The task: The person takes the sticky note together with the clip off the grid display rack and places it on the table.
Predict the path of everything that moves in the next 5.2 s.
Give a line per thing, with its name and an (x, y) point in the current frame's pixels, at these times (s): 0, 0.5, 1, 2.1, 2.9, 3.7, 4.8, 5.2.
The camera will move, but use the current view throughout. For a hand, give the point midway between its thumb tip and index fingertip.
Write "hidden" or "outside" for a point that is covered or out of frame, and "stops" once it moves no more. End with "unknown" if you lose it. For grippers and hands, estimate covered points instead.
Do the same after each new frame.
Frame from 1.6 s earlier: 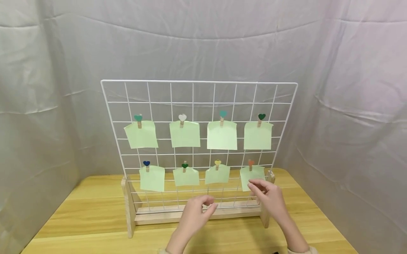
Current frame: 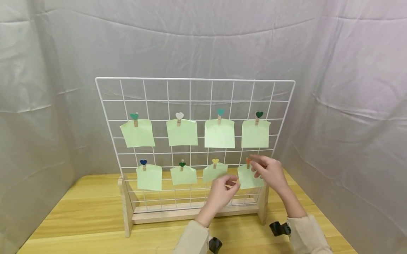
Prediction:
light green sticky note: (250, 178) (250, 178) (251, 179) (249, 178) (251, 179) (251, 187) (255, 203) (255, 206)
orange heart wooden clip: (248, 162) (248, 162) (248, 163) (249, 163) (253, 159) (261, 169) (268, 189) (271, 197)
left hand: (240, 181) (243, 178) (243, 178) (243, 178) (243, 180) (242, 188) (246, 204) (247, 208)
right hand: (251, 160) (248, 158) (248, 159) (249, 161) (256, 155) (263, 165) (272, 187) (275, 194)

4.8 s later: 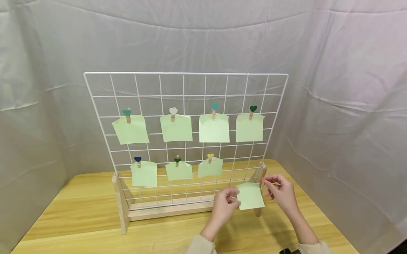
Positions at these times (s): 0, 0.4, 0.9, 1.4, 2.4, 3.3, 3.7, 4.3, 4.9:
light green sticky note: (250, 196) (251, 200) (253, 207) (255, 212) (260, 223) (263, 225) (264, 226) stops
orange heart wooden clip: (263, 183) (265, 190) (268, 198) (270, 203) (275, 216) (276, 220) stops
left hand: (241, 197) (242, 201) (243, 208) (245, 213) (252, 223) (255, 226) (256, 227) stops
right hand: (266, 181) (269, 188) (270, 194) (272, 200) (276, 213) (279, 217) stops

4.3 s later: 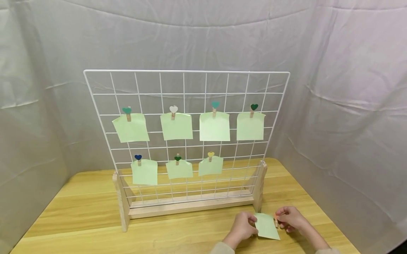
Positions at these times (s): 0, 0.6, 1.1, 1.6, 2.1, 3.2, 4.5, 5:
light green sticky note: (266, 226) (266, 229) (254, 228) stops
left hand: (259, 228) (258, 227) (256, 222) (249, 215) (242, 206) (222, 186) (203, 171) (205, 171)
right hand: (278, 217) (278, 218) (276, 211) (267, 199) (258, 191) (234, 173) (217, 153) (213, 151)

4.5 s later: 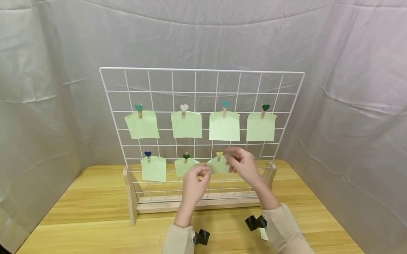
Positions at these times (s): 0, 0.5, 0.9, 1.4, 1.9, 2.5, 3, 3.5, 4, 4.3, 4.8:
light green sticky note: (218, 166) (218, 166) (217, 167) (217, 169) (218, 169) (218, 169) (219, 170) (220, 172) (223, 177) (224, 180) (228, 185)
yellow heart wooden clip: (219, 155) (219, 155) (219, 155) (219, 156) (219, 156) (219, 156) (220, 156) (222, 157) (227, 160) (232, 164) (240, 174)
left hand: (211, 170) (213, 170) (213, 170) (212, 170) (212, 170) (211, 170) (211, 170) (211, 173) (213, 178) (214, 181) (218, 188)
right hand: (226, 153) (222, 151) (219, 151) (218, 152) (219, 152) (219, 153) (221, 153) (224, 153) (230, 157) (234, 161) (242, 171)

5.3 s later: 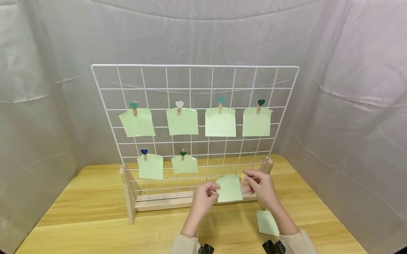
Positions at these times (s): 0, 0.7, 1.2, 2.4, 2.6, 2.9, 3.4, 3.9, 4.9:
light green sticky note: (229, 189) (232, 198) (234, 204) (239, 220) (239, 222) (239, 223) (236, 225) stops
yellow heart wooden clip: (243, 179) (247, 189) (251, 198) (253, 219) (253, 220) (254, 221) stops
left hand: (220, 192) (226, 201) (227, 206) (230, 220) (230, 221) (231, 220) (230, 218) (225, 212) (208, 193)
right hand: (245, 175) (251, 187) (254, 195) (255, 215) (255, 215) (255, 216) (254, 214) (247, 208) (226, 190)

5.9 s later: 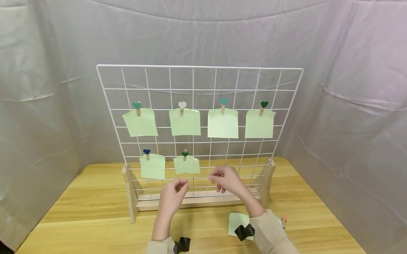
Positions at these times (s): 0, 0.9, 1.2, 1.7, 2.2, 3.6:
left hand: (189, 183) (179, 175) (181, 174) (181, 175) (180, 172) (180, 171)
right hand: (210, 178) (196, 162) (192, 156) (187, 151) (185, 150) (186, 154)

